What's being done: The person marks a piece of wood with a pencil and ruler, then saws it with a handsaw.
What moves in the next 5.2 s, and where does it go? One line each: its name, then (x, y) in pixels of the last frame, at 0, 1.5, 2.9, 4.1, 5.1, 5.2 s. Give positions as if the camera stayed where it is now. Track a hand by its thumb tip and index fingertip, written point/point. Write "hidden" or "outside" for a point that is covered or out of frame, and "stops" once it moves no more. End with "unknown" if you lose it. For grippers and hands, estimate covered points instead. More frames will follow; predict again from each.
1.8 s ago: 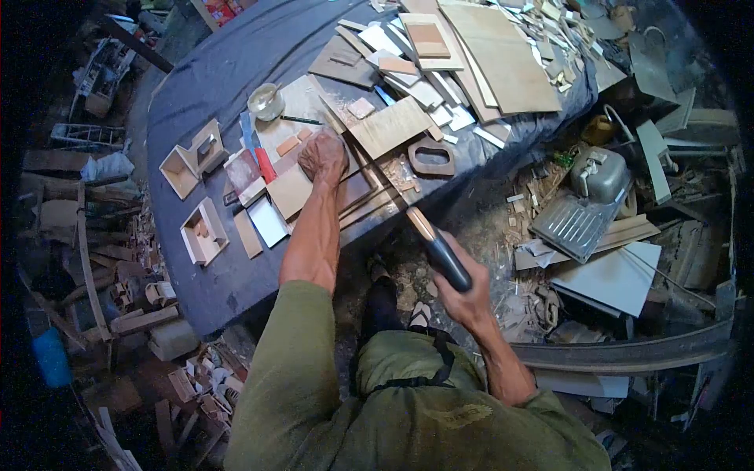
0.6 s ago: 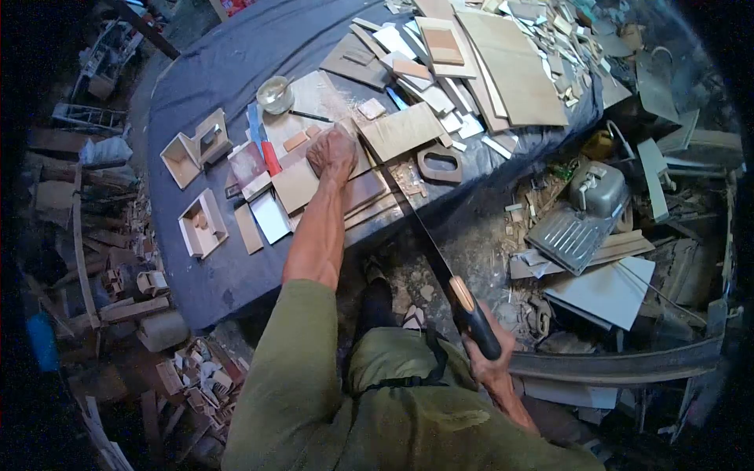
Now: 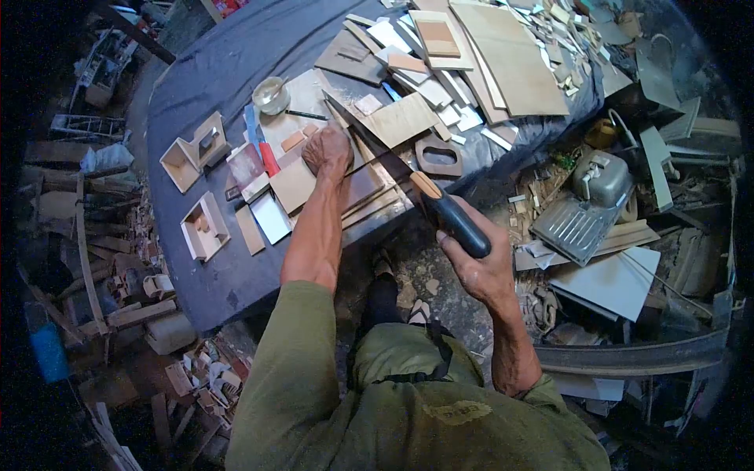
handsaw with black and orange handle: (406, 172) (434, 242) (416, 213) (397, 179) stops
right hand: (442, 238)/(449, 198) (465, 316)/(473, 279) (453, 295)/(460, 255) (432, 251)/(435, 210) (433, 260)/(441, 217) (433, 263)/(439, 217)

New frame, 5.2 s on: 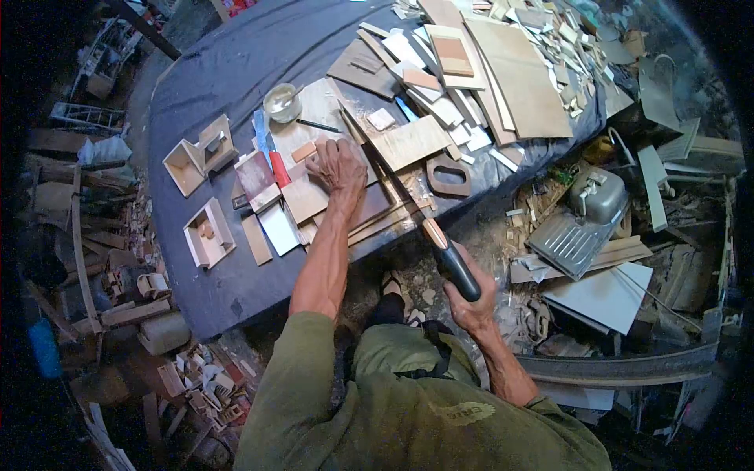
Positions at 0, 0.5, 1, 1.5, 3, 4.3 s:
handsaw with black and orange handle: (413, 206) (426, 212) (437, 215) (463, 268) (450, 255) (460, 276)
left hand: (354, 145)/(345, 144) (366, 164)/(349, 155) (367, 170)/(358, 157) (366, 175)/(357, 157) (363, 166)/(354, 155) (361, 164)/(353, 154)
right hand: (446, 285)/(454, 241) (458, 283)/(463, 244) (467, 279)/(474, 241) (489, 338)/(498, 304) (477, 325)/(488, 291) (485, 337)/(493, 306)

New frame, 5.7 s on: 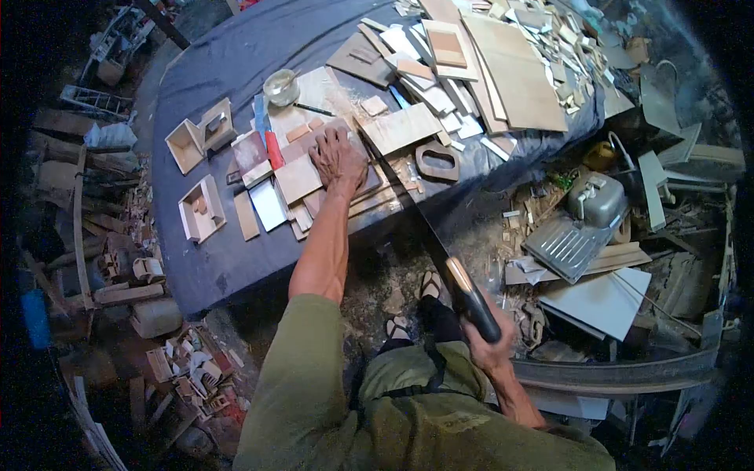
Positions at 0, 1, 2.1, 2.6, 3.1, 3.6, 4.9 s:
handsaw with black and orange handle: (437, 241) (413, 192) (452, 205) (436, 215) (430, 223) (417, 209) (423, 223)
left hand: (351, 148)/(344, 136) (351, 144)/(336, 134) (347, 126)/(339, 126) stops
right hand: (463, 318)/(472, 281) (438, 262)/(449, 227) (474, 286)/(488, 248) (463, 287)/(474, 251) (457, 294)/(466, 260) (442, 290)/(452, 251) (446, 298)/(458, 261)

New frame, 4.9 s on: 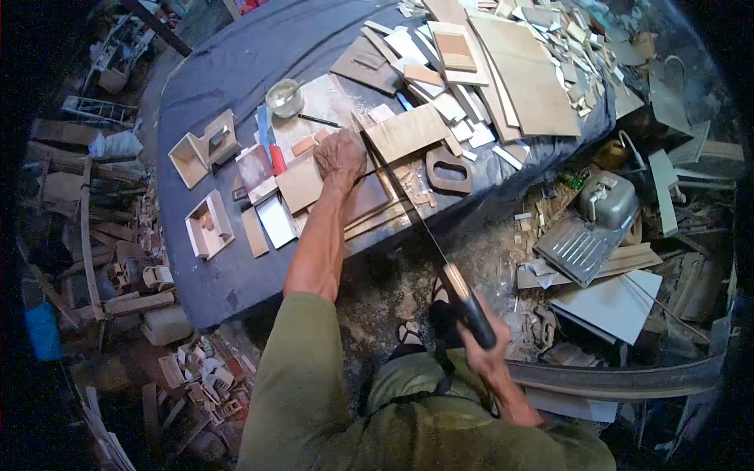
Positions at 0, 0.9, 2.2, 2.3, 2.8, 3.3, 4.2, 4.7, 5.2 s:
handsaw with black and orange handle: (436, 245) (402, 192) (441, 249) (442, 249) (427, 224) (444, 253) (442, 252) (435, 237) (424, 224)
left hand: (351, 138)/(349, 140) (349, 137)/(346, 140) (357, 149)/(350, 139) stops
right hand: (460, 321)/(472, 285) (431, 261)/(437, 221) (466, 328)/(478, 289) (465, 330)/(476, 291) (457, 305)/(464, 265) (465, 330)/(478, 291) (465, 325)/(479, 291) (463, 313)/(472, 273) (454, 298)/(460, 260)

